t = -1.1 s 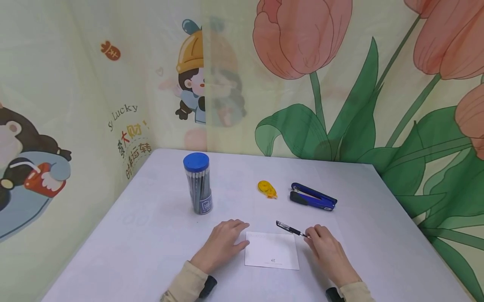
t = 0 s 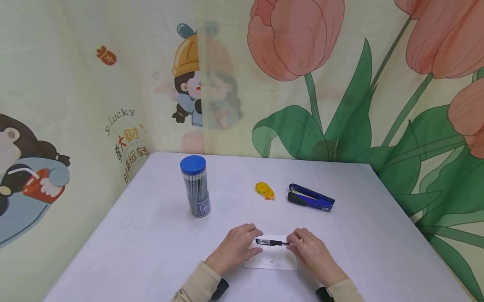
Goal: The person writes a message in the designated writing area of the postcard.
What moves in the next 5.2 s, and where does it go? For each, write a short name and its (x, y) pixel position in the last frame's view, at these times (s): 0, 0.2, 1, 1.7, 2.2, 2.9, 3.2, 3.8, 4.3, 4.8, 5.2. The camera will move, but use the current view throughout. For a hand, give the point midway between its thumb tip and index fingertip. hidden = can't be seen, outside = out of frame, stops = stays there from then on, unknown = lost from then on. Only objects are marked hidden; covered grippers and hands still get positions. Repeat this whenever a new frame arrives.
black gel pen: (284, 243) (283, 244) (284, 245) (282, 245) (283, 246) (284, 244) (285, 242) (287, 243) (288, 245) (289, 246) (295, 245)
right hand: (286, 248) (284, 248) (283, 250) (282, 249) (283, 248) (287, 244) (288, 242) (281, 242) (275, 242) (276, 244) (281, 243)

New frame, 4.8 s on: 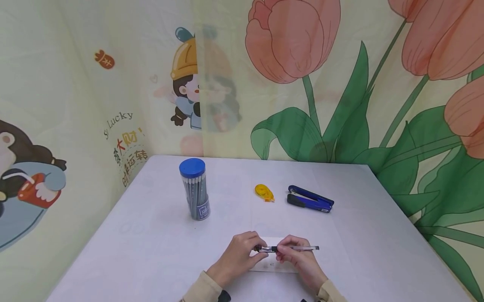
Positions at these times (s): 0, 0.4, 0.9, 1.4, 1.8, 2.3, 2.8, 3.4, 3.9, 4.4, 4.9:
black gel pen: (289, 248) (296, 247) stops
clear pen cap with black clip: (264, 249) (261, 247) (253, 239) (241, 228) (231, 224) (224, 223) (227, 227) (227, 228) (226, 228) (227, 228) hidden
left hand: (266, 252) (263, 249) (251, 240) (239, 231) (230, 227) (223, 227) (224, 232) (224, 235) (223, 235) (223, 235) (236, 232)

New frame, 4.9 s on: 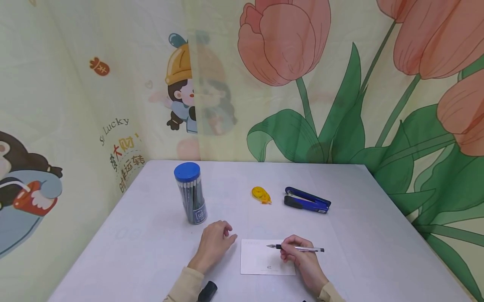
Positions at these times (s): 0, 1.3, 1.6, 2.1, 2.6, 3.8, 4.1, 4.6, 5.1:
black gel pen: (296, 248) (296, 248) (296, 248) (297, 246) (299, 240) (281, 240) (279, 241) stops
white postcard: (268, 257) (268, 257) (268, 257) (271, 258) (277, 259) stops
left hand: (233, 235) (244, 257) (244, 258) (247, 259) (252, 259) (256, 259) stops
right hand: (280, 246) (280, 244) (280, 244) (279, 244) (280, 241) (266, 242) (264, 243) stops

